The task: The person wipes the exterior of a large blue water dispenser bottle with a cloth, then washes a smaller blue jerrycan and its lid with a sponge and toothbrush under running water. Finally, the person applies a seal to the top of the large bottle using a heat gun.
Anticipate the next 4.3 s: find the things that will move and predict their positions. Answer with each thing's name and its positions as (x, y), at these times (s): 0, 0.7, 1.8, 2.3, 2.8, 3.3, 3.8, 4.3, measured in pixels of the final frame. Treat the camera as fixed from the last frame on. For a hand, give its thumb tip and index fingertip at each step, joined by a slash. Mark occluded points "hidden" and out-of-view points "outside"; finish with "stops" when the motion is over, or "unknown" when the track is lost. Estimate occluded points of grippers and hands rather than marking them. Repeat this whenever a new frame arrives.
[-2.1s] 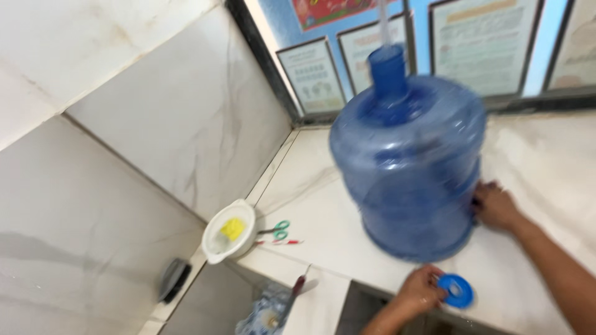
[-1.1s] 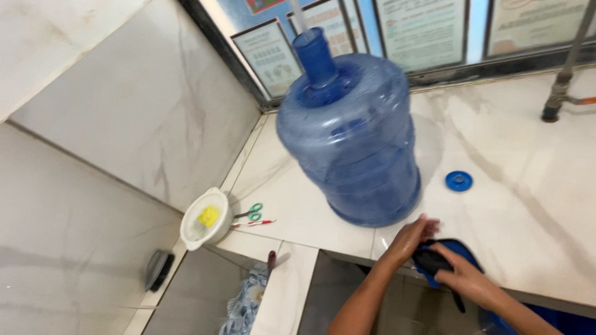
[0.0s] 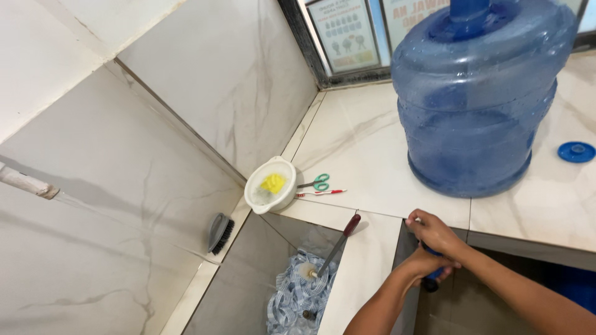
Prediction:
blue and black cloth: (432, 268) (436, 232) (572, 151) (429, 50) (479, 10) (498, 15) (447, 52) (420, 42)
left hand: (458, 265)/(452, 265) (405, 229)/(405, 226) outside (405, 69)/(407, 59) (427, 71)/(421, 50) (418, 76)/(410, 55) (428, 79)/(423, 55) (420, 36)/(420, 24)
right hand: (409, 223)/(413, 229) (463, 200)/(464, 211) outside/(591, 134) (417, 95)/(412, 66) outside/(442, 0) (517, 10)/(489, 30) (426, 89)/(439, 43) (528, 9)/outside

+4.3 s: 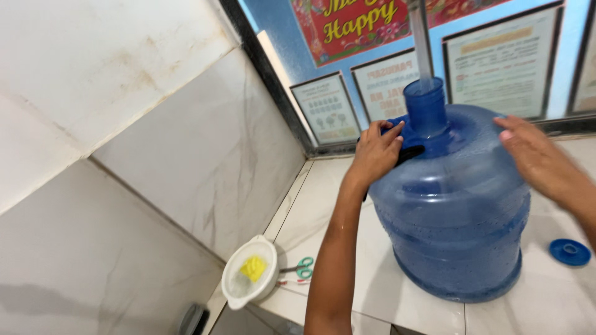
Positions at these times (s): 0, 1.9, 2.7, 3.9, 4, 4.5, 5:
blue and black cloth: (399, 141) (448, 290) (558, 284) (525, 108) (508, 117) (466, 190) (503, 191)
left hand: (399, 137)/(398, 123) (474, 292)/(432, 280) (560, 323)/(552, 283) (398, 241)/(375, 226) (397, 241)/(375, 224) (409, 236)/(387, 221) (397, 252)/(382, 237)
right hand: (502, 131)/(501, 112) (519, 154)/(506, 131) (572, 295)/(531, 269) (530, 114)/(528, 88) (518, 128)/(507, 105) (472, 236)/(452, 211) (474, 115)/(450, 126)

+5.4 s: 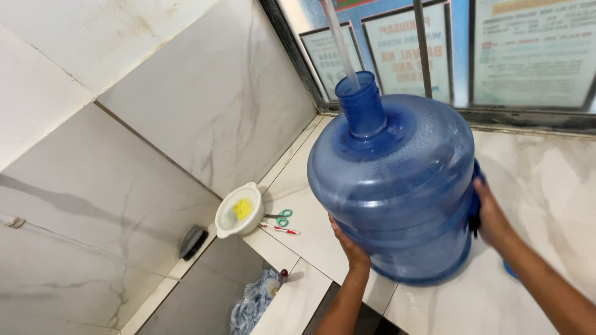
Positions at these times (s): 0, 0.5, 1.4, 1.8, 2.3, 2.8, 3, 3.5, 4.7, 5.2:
blue and black cloth: (476, 197) (445, 272) (491, 323) (350, 254) hidden hidden hidden hidden hidden hidden
left hand: (331, 228)/(331, 208) (333, 225)/(332, 202) (301, 320)/(306, 298) outside outside outside outside outside outside outside
right hand: (479, 179)/(464, 171) (447, 261)/(466, 261) (474, 333)/(497, 313) (343, 274)/(333, 253) outside outside outside outside outside outside

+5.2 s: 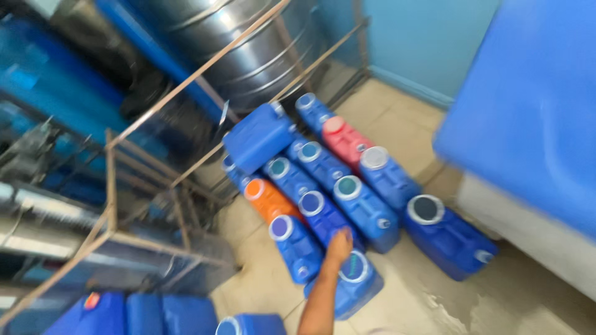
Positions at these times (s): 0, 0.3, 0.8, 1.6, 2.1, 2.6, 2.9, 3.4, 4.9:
blue jerrycan with blue spout cap: (531, 112) outside outside outside outside outside outside outside outside
wide blue jerrycan lid: (544, 181) outside outside outside outside outside outside outside outside
left hand: (352, 233)/(351, 232) (428, 132)/(434, 123) outside outside outside outside outside outside outside
right hand: (433, 216)/(429, 215) outside outside outside outside outside outside outside outside

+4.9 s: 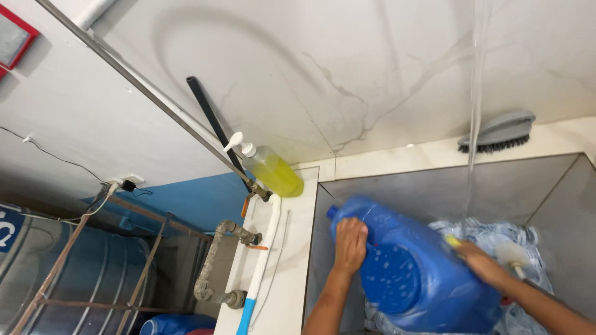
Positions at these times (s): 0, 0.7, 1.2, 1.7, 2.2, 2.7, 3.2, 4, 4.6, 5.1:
blue jerrycan with blue spout cap: (419, 270) (436, 266) (424, 265) (422, 268) (418, 269) (439, 270) (453, 265) (437, 268) (472, 259) (465, 264)
yellow sponge: (453, 243) (417, 188) (415, 186) (408, 221) (446, 254) outside stops
wide blue jerrycan lid: (389, 276) (390, 300) (350, 294) (367, 295) (374, 293) (390, 284) (413, 263) (411, 194) (518, 198) (503, 203)
left hand: (364, 228)/(366, 230) (400, 229)/(383, 211) (389, 242)/(380, 218) (376, 219)/(367, 205) (375, 217)/(365, 212) (418, 214)/(410, 206) (457, 201)/(450, 179) (400, 229)/(384, 225) (477, 204)/(463, 187) (471, 212)/(453, 203)
right hand: (447, 251)/(439, 242) (404, 182)/(406, 185) (420, 180)/(415, 180) (408, 244)/(409, 228) (445, 261)/(450, 251) (470, 173)/(465, 177) (444, 157)/(439, 164) (450, 158)/(447, 167) (453, 157)/(445, 169) (451, 145)/(448, 157)

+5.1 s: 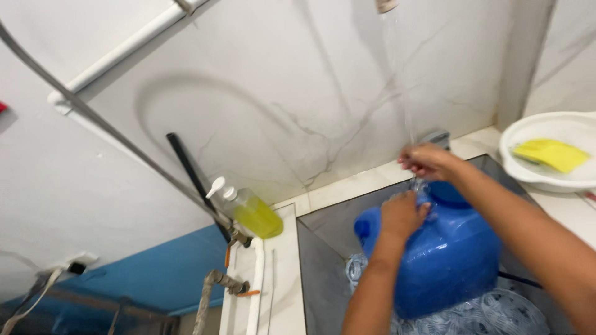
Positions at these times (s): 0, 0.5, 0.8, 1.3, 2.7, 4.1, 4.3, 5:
blue jerrycan with blue spout cap: (436, 251) (434, 288) (448, 293) (448, 293) (492, 278) (512, 281) stops
wide blue jerrycan lid: (449, 193) (510, 259) (512, 289) (512, 289) (564, 267) (541, 205) (537, 211) (519, 210)
left hand: (428, 206)/(412, 201) (454, 296)/(438, 274) (414, 204)/(415, 215) (464, 200)/(464, 204) (509, 285)/(507, 277) (525, 214)/(520, 197) (524, 212)/(518, 202) (508, 206)/(501, 190)
right hand: (398, 154)/(399, 164) (390, 186)/(387, 185) (485, 242)/(485, 237) outside (528, 280)/(534, 236) outside outside outside/(566, 189)

